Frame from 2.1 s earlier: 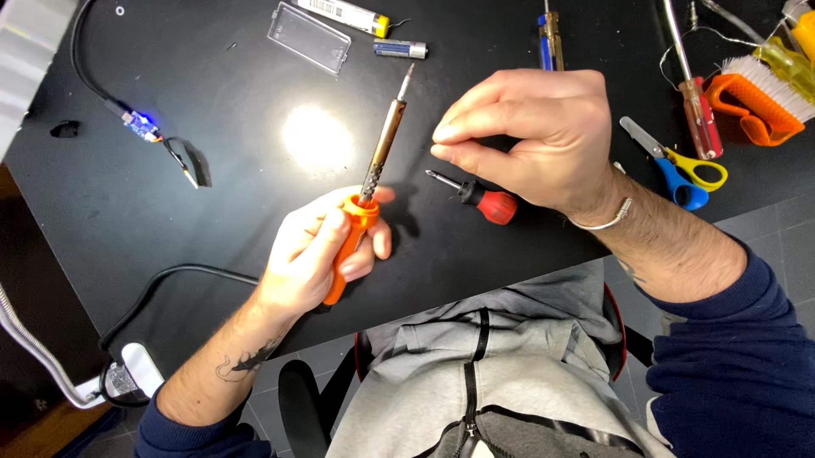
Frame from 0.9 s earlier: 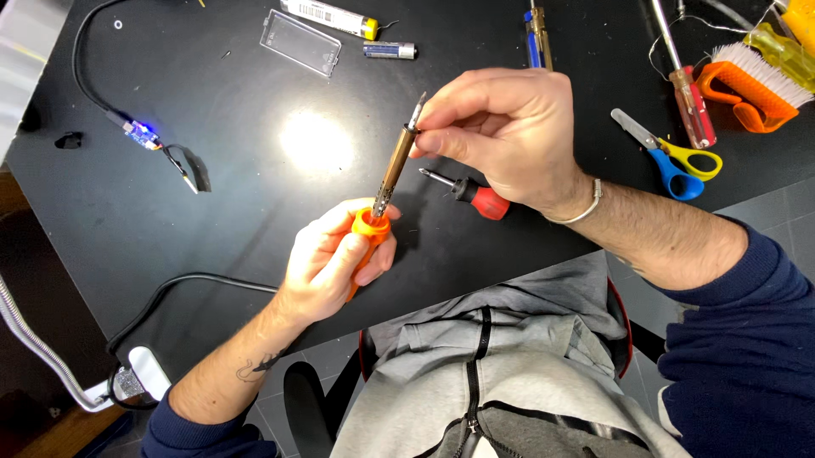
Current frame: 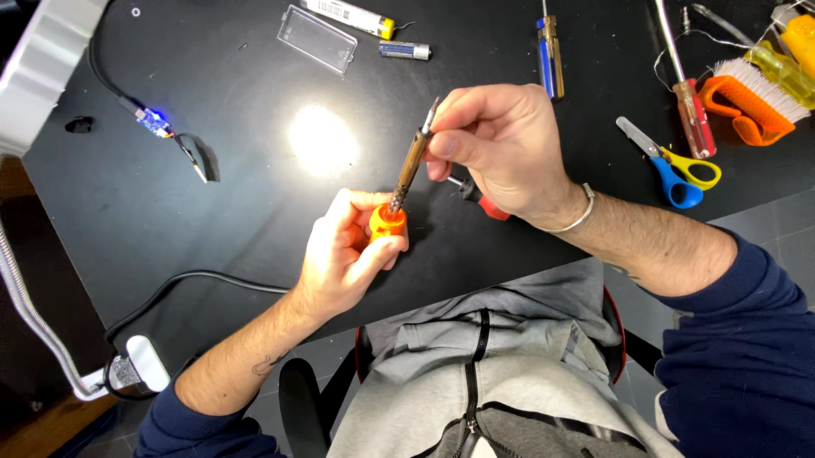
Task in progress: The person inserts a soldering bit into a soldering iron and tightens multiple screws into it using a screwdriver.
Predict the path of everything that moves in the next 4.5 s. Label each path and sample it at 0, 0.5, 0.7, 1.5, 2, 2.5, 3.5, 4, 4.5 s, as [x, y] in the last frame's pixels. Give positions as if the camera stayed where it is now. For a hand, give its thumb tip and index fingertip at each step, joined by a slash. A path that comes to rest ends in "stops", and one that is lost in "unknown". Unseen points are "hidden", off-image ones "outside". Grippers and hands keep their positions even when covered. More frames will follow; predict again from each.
left hand: [398, 237]/[391, 209] [402, 238]/[392, 207] [397, 237]/[391, 209] [391, 229]/[390, 206] stops
right hand: [431, 145]/[434, 136] [434, 148]/[442, 138] [430, 145]/[434, 136] [426, 137]/[428, 138] [425, 132]/[430, 133] stops

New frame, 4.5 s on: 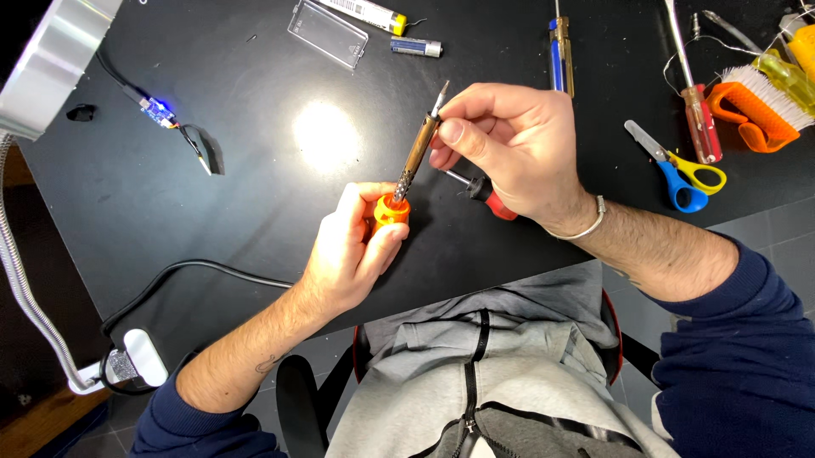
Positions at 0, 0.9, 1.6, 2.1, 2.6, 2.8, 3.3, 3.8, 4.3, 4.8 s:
orange-handled soldering iron: [397, 200] [399, 202] [402, 206] [401, 204] [401, 202] [388, 184] [375, 170] [383, 182] [386, 193] [380, 205]
tiny screw: [439, 122] [443, 126] [445, 132] [441, 125] [442, 120] [456, 131] [456, 131] [451, 132] [427, 133] [410, 126]
left hand: [399, 224]/[396, 201] [402, 227]/[393, 196] [402, 231]/[398, 204] [402, 226]/[408, 200] [400, 221]/[411, 203] [388, 209]/[397, 190] [374, 201]/[375, 173] [389, 217]/[378, 184] [400, 226]/[374, 195] [394, 228]/[371, 209]
right hand: [438, 126]/[434, 133] [445, 127]/[438, 138] [448, 135]/[450, 147] [449, 125]/[450, 147] [451, 113]/[455, 139] [469, 90]/[469, 103] [491, 94]/[477, 76] [457, 129]/[462, 130] [433, 124]/[432, 131] [412, 128]/[419, 129]

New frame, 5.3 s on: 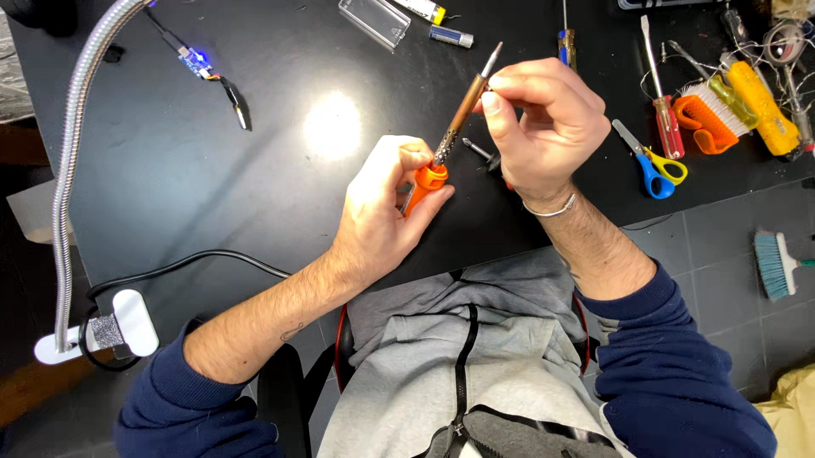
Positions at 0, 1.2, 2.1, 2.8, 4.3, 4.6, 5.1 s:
orange-handled soldering iron: [437, 162] [430, 156] [427, 153] [443, 157] [452, 164] stops
tiny screw: [488, 87] [481, 79] [484, 86] [502, 116] [507, 126] stops
left hand: [446, 188]/[426, 167] [439, 178]/[419, 163] [423, 169]/[430, 123] [429, 174]/[449, 139] [430, 176]/[452, 146] [432, 179]/[452, 147] [437, 182]/[454, 147]
right hand: [488, 88]/[494, 88] [478, 82]/[486, 87] [483, 91]/[474, 95] [494, 123]/[497, 118] [498, 130]/[501, 131] [501, 128]/[501, 138] [508, 129]/[498, 127]

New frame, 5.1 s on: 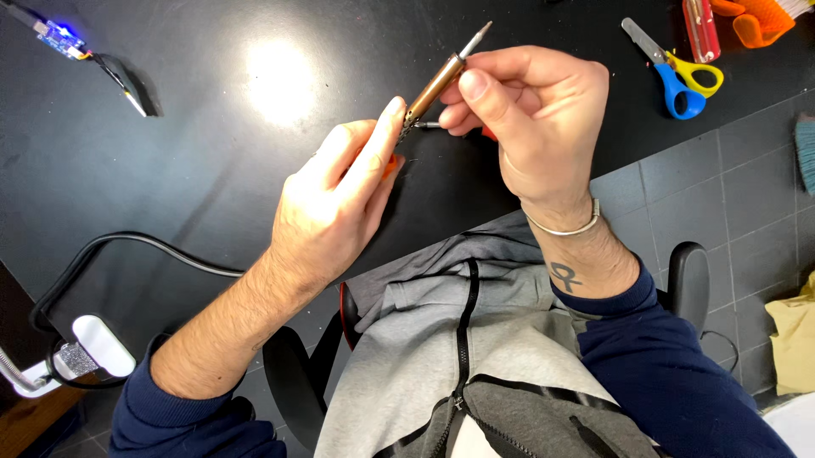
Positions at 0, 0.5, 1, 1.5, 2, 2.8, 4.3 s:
right hand: [464, 69]/[454, 67] [459, 74]/[459, 71] [461, 69]/[445, 72] [456, 73]/[466, 72] [455, 84]/[468, 81] [462, 77]/[471, 73] [464, 72]/[463, 72]

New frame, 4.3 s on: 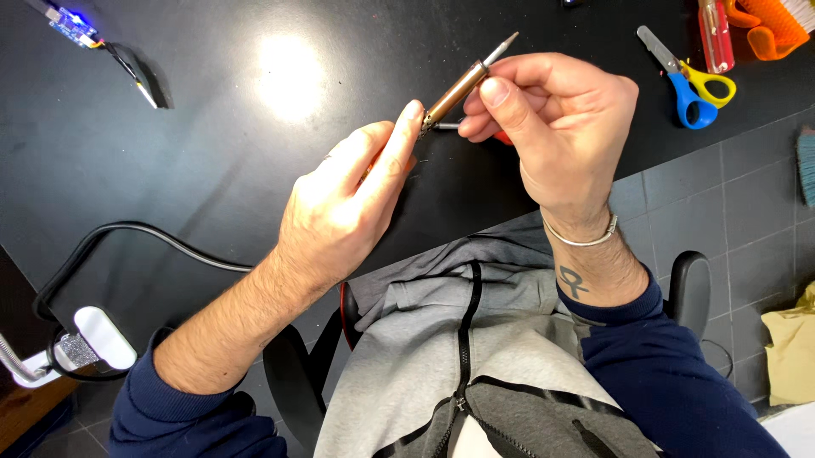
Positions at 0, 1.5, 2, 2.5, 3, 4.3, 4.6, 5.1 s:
orange-handled soldering iron: [420, 130] [391, 129] [405, 140] [409, 138] [414, 141] [417, 139] [420, 126] [409, 143]
stubby red and black screwdriver: [493, 130] [483, 127] [521, 126] [518, 119] [523, 112] [514, 120] [506, 132] [464, 168]
tiny screw: [488, 74] [451, 42] [458, 65] [464, 66] [469, 70] [470, 76] [472, 75] [447, 90]
left hand: [399, 147]/[412, 110] [413, 152]/[391, 75] [410, 162]/[409, 151] [416, 156]/[429, 96] [420, 160]/[435, 98] [414, 165]/[427, 104] [414, 170]/[421, 111] [407, 166]/[412, 80]
right hand: [483, 76]/[481, 75] [467, 147]/[481, 114] [497, 132]/[517, 103] [492, 121]/[522, 100] [502, 119]/[521, 89] [497, 116]/[504, 106] [487, 128]/[493, 84] [451, 157]/[452, 110]

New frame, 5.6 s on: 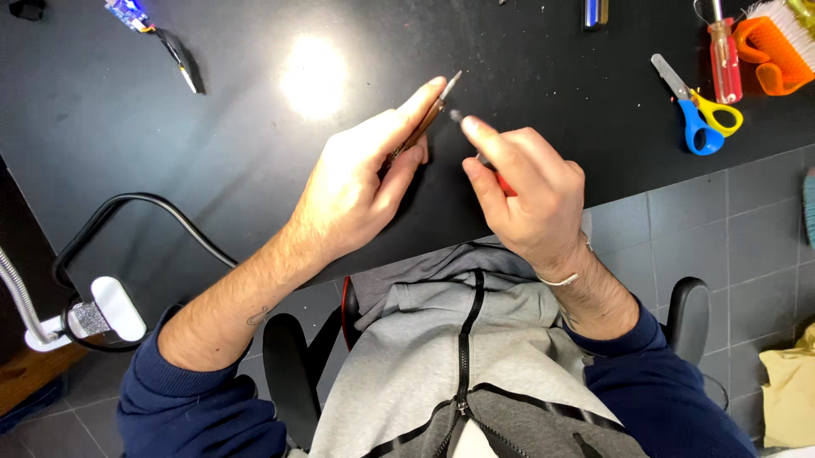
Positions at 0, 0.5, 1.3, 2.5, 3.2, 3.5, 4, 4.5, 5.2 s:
orange-handled soldering iron: [400, 151] [415, 140] [420, 134] [437, 127] [444, 130] [446, 129] [445, 129] [440, 129] [388, 110]
stubby red and black screwdriver: [490, 165] [487, 168] [485, 168] [487, 171] [488, 182] [488, 179] [484, 177] [486, 177] [551, 2]
tiny screw: [442, 108] [444, 112] [442, 115] [449, 125] [453, 129] [454, 130] [451, 130] [450, 128] [417, 63]
left hand: [414, 145]/[438, 83] [414, 145]/[437, 89] [403, 157]/[435, 93] [406, 157]/[433, 104] [412, 158]/[438, 109] [408, 159]/[437, 110] [404, 160]/[437, 110] [406, 153]/[435, 103] [386, 117]/[391, 130]
right hand: [477, 152]/[476, 121] [471, 152]/[468, 128] [470, 153]/[466, 130] [489, 158]/[463, 129] [462, 178]/[467, 138] [467, 180]/[466, 134] [475, 179]/[463, 131] [476, 177]/[461, 125] [519, 11]/outside

